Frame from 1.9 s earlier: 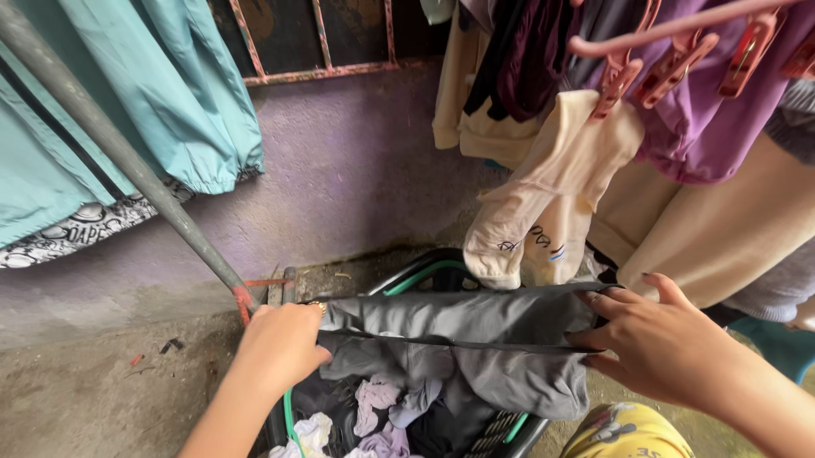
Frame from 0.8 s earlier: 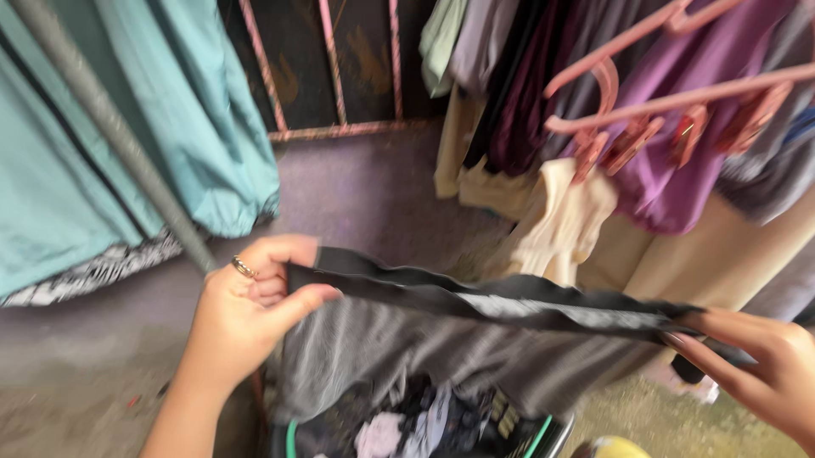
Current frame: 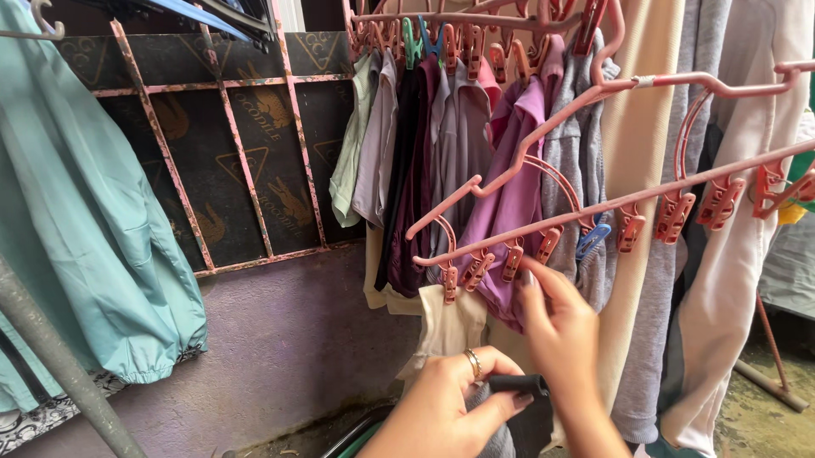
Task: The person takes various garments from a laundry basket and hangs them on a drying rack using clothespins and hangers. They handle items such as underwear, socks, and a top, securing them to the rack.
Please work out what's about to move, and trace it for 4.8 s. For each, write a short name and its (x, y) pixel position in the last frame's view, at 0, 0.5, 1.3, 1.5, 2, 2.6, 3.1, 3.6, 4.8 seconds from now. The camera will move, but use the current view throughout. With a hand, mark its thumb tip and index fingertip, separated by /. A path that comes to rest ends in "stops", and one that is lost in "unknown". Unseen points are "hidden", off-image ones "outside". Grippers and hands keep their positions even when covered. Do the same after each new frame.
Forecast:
gray underwear with black waistband: (499, 426) (467, 404) (478, 421) (483, 413) (486, 426) (557, 393) (540, 359) stops
pink hanger with clips: (624, 172) (622, 190) (649, 196) (652, 193) (648, 198) (431, 300) stops
left hand: (526, 398)/(522, 393) (500, 317)/(503, 310) (511, 284)/(507, 283) (523, 307)/(518, 291) (517, 293)/(513, 288) (483, 393)/(480, 387) outside outside outside
right hand: (527, 281)/(526, 259) (541, 277)/(518, 270) (554, 285)/(550, 276) (564, 282)/(560, 265) (550, 296)/(537, 282) (530, 356)/(554, 333) outside outside (363, 390)/(354, 378)

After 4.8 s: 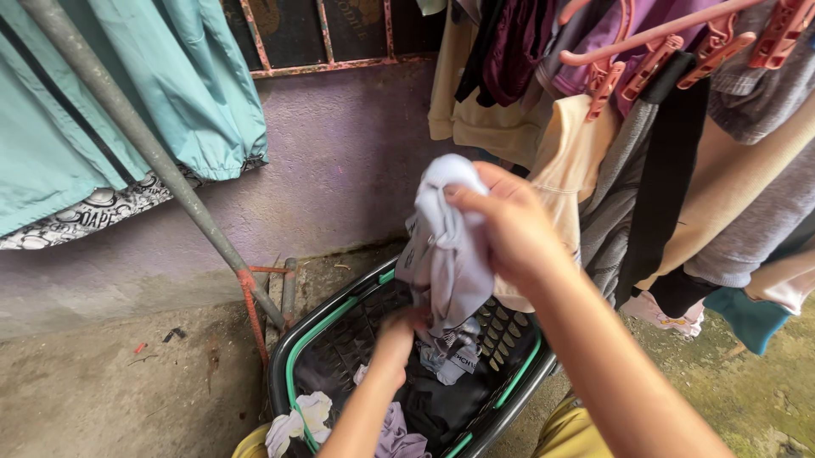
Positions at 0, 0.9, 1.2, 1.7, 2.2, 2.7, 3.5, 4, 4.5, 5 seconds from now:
dark patterned boxer briefs: (448, 248) (405, 317) (403, 320) (417, 316) (412, 320) (421, 315) outside outside (804, 186) outside
pink hanger with clips: (675, 28) (675, 28) (675, 28) (675, 28) (675, 28) (675, 28) (675, 28) outside outside outside
left hand: (414, 315)/(424, 311) (260, 288)/(262, 288) (255, 282)/(252, 282) (291, 314)/(297, 268) (282, 286)/(266, 289) (272, 282)/(276, 265) (767, 131)/(774, 121) outside/(812, 182) outside outside
right hand: (451, 191)/(439, 179) (548, 293)/(539, 284) (566, 303)/(532, 299) (553, 296)/(539, 256) (538, 301)/(548, 267) (573, 283)/(588, 284) (792, 292)/(807, 283) outside/(792, 45) outside outside

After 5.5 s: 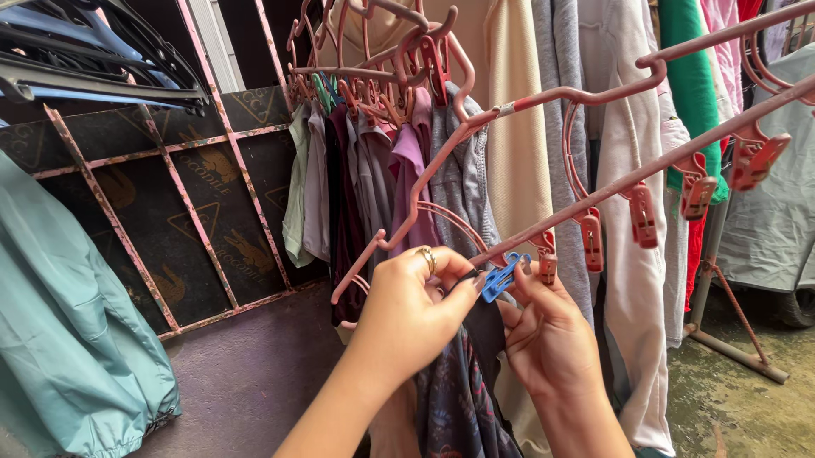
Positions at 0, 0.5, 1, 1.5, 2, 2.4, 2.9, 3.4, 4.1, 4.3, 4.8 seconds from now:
dark patterned boxer briefs: (461, 394) (506, 363) (527, 391) stops
pink hanger with clips: (548, 184) (476, 236) stops
left hand: (480, 281)/(476, 279) (517, 394)/(496, 353) outside outside outside outside outside outside outside outside outside
right hand: (527, 273)/(530, 262) (513, 366)/(517, 342) (540, 429)/(563, 412) outside outside outside outside outside outside outside outside/(500, 448)

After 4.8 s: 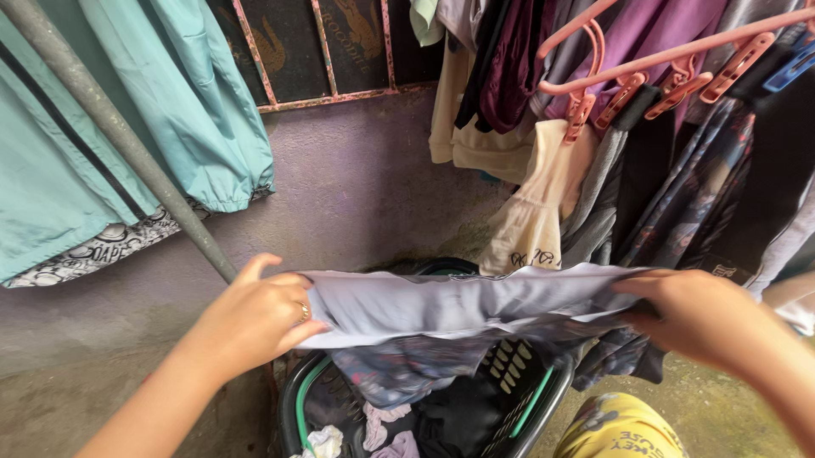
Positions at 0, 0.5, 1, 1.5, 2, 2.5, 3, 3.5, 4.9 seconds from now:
dark patterned boxer briefs: (452, 324) (587, 301) (651, 266) (759, 282) (738, 269) (709, 239) (711, 236) (778, 267) (672, 344)
pink hanger with clips: (675, 53) (675, 53) (675, 53) (675, 53) (804, 26) outside outside outside outside
left hand: (311, 331)/(297, 322) (395, 223)/(393, 197) (704, 169)/(704, 136) outside outside outside outside (761, 261)/(651, 202) (436, 448)/(440, 444)
right hand: (628, 331)/(613, 292) outside outside outside outside outside outside outside (498, 392)/(504, 391)

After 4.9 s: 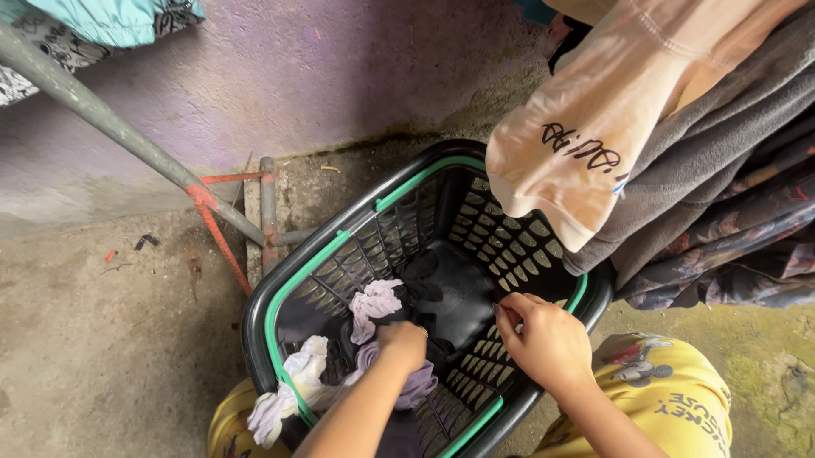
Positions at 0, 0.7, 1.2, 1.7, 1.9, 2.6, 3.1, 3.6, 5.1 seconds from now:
black socks: (414, 312) (444, 293) (489, 312) (525, 287) (539, 295) (454, 281) (466, 279) (549, 317) outside
left hand: (413, 348)/(417, 342) (443, 291)/(442, 282) (480, 317)/(494, 293) (421, 281)/(420, 274) (412, 318)/(418, 307) (416, 257)/(423, 252) (463, 277)/(463, 257) (535, 321)/(508, 251) outside
right hand: (499, 311)/(506, 309) (496, 308)/(504, 281) (491, 332)/(519, 325) (541, 293)/(556, 294) (535, 297)/(538, 279) (536, 302)/(528, 290) (495, 271)/(492, 265) (552, 295)/(577, 282) outside

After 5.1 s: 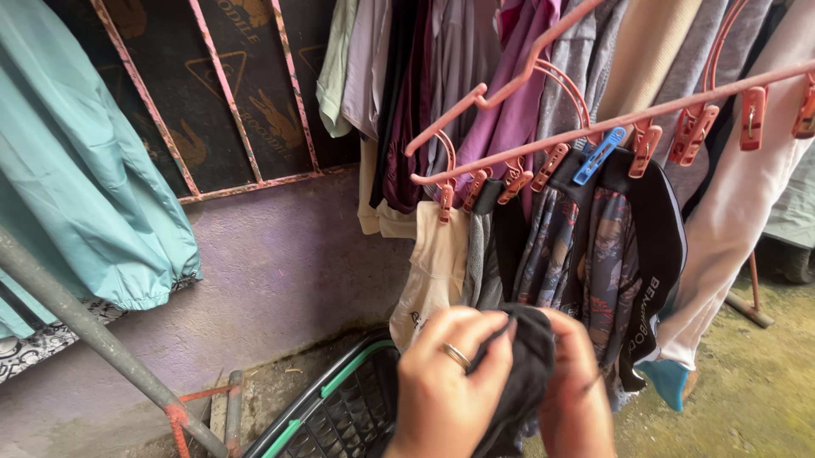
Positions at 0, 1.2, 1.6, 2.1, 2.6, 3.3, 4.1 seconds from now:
black socks: (520, 369) (664, 309) (647, 286) (670, 270) (643, 280) (675, 268) (712, 257)
left hand: (506, 335)/(500, 317) (659, 270)/(663, 269) (666, 213)/(670, 209) (732, 188)/(729, 175) (690, 205)/(686, 196) (729, 198)/(726, 190) (785, 177)/(783, 162)
right hand: (551, 341)/(535, 315) (724, 283)/(698, 269) (743, 143)/(729, 130) (781, 134)/(751, 123) (705, 140)/(677, 128) outside outside

